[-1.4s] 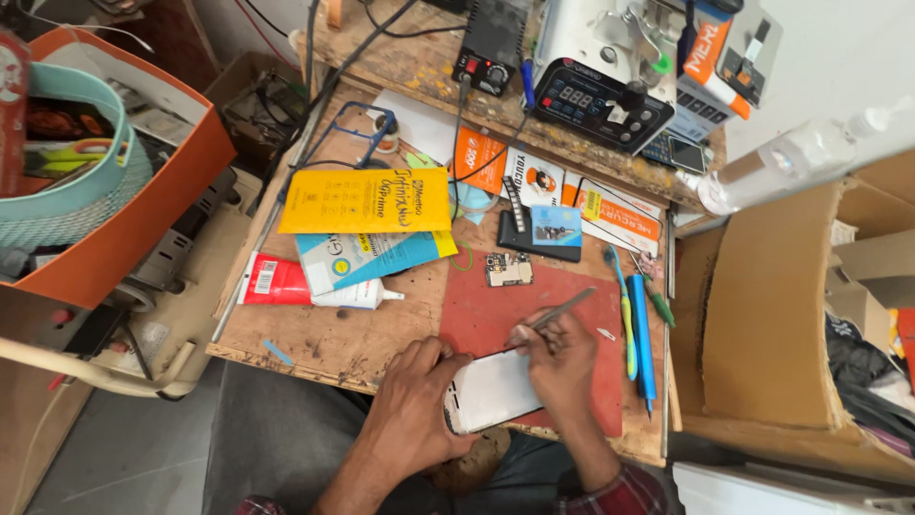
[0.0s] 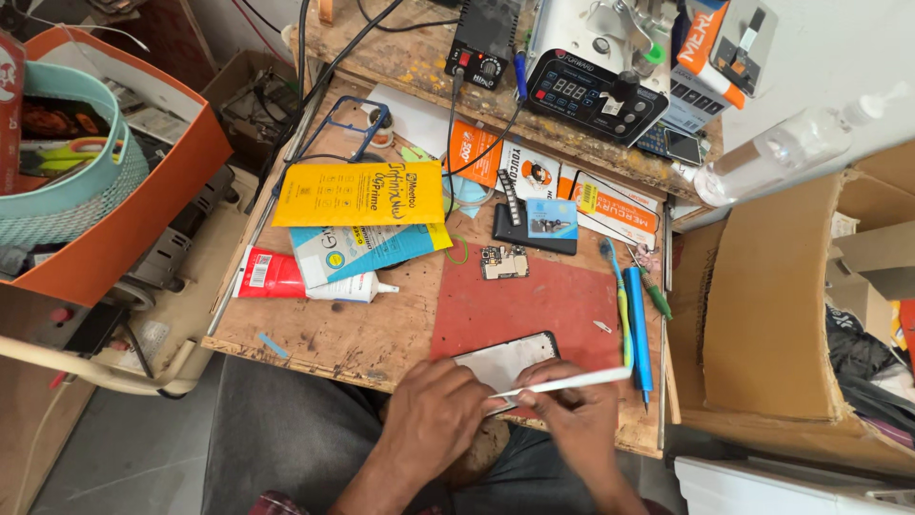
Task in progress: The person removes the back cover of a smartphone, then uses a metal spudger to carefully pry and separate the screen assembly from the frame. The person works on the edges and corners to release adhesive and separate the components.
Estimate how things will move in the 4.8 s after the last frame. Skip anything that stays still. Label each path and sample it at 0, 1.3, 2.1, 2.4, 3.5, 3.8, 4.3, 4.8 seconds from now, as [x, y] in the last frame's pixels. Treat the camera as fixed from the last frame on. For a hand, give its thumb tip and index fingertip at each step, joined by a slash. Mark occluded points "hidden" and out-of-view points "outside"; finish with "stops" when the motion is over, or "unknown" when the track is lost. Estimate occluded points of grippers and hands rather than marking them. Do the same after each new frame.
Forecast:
thin metal spudger: [562, 383] [590, 321] [558, 322] [561, 318] [556, 319] [555, 320] [572, 314] [565, 314]
left hand: [500, 406]/[482, 401] [497, 358]/[502, 351] [509, 375]/[486, 346] stops
right hand: [527, 390]/[533, 381] [565, 319]/[566, 320] [525, 331]/[531, 323] [527, 325]/[534, 320] [527, 326]/[534, 321] [527, 326]/[533, 320] [538, 320]/[543, 314] [538, 320]/[544, 314]

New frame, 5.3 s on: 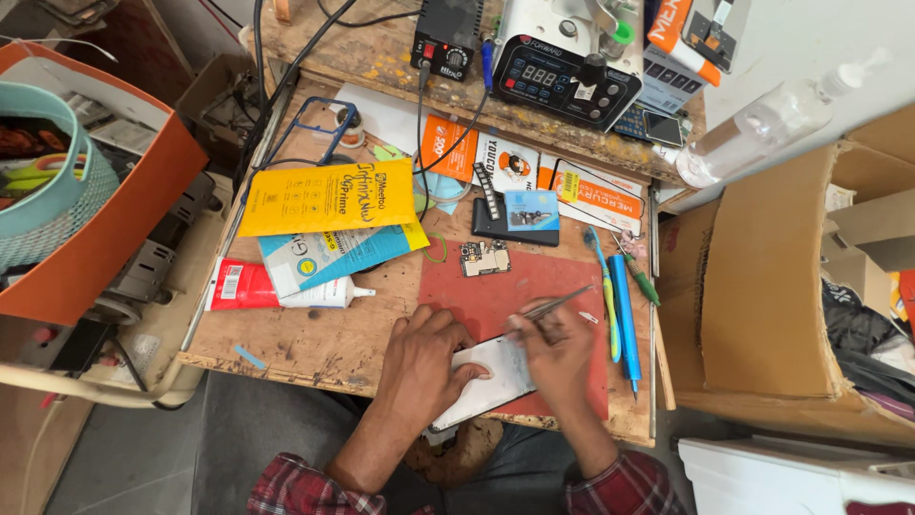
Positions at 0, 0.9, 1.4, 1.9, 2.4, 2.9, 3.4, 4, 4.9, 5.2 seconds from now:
thin metal spudger: [548, 309] [585, 311] [594, 338] [601, 341] [598, 335] [603, 338] [593, 324] [576, 315] [542, 332] [537, 335]
left hand: [489, 377]/[469, 351] [486, 354]/[493, 345] [480, 356]/[488, 344] [489, 345]/[487, 338] [531, 341]/[521, 333] [522, 338]/[517, 333] [481, 378]/[474, 347] [476, 379]/[452, 353] [473, 383]/[451, 353] [457, 390]/[448, 360]
right hand: [515, 320]/[520, 314] [570, 315]/[576, 305] [560, 333]/[568, 326] [566, 332]/[573, 326] [567, 331]/[576, 322] [565, 332]/[569, 326] [562, 326]/[561, 318] [552, 317]/[552, 312] [531, 333]/[524, 328] [524, 337]/[512, 336]

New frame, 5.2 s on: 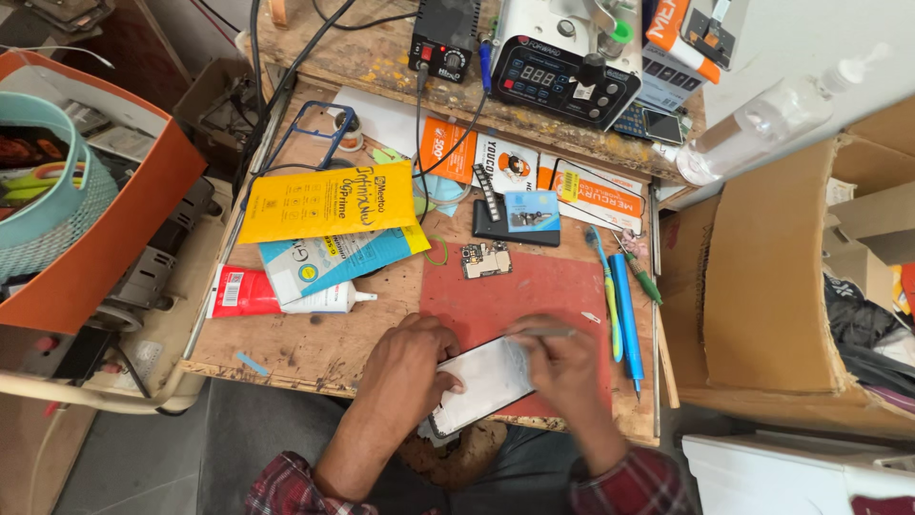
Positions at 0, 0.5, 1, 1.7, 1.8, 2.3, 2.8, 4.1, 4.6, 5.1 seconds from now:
smartphone frame with silver plate and black rim: [485, 382] [481, 383] [489, 376] [516, 371] stops
thin metal spudger: [539, 333] [529, 352] [558, 340] [526, 375] [526, 375] [525, 372] [525, 374] [525, 339] [553, 329] [547, 337]
left hand: [460, 389]/[451, 359] [458, 386]/[436, 354] [448, 441]/[432, 352] [473, 434]/[444, 341] [473, 433]/[445, 342] [475, 427]/[449, 348] [471, 425]/[449, 350] [477, 429]/[450, 355] stops
right hand: [526, 336]/[515, 335] [511, 353]/[494, 344] [523, 338]/[523, 329] [492, 369]/[493, 363] [489, 372]/[490, 367] [494, 366]/[493, 361] [488, 373]/[488, 369] [516, 341]/[507, 336] [537, 336]/[529, 332] [528, 334]/[526, 332]

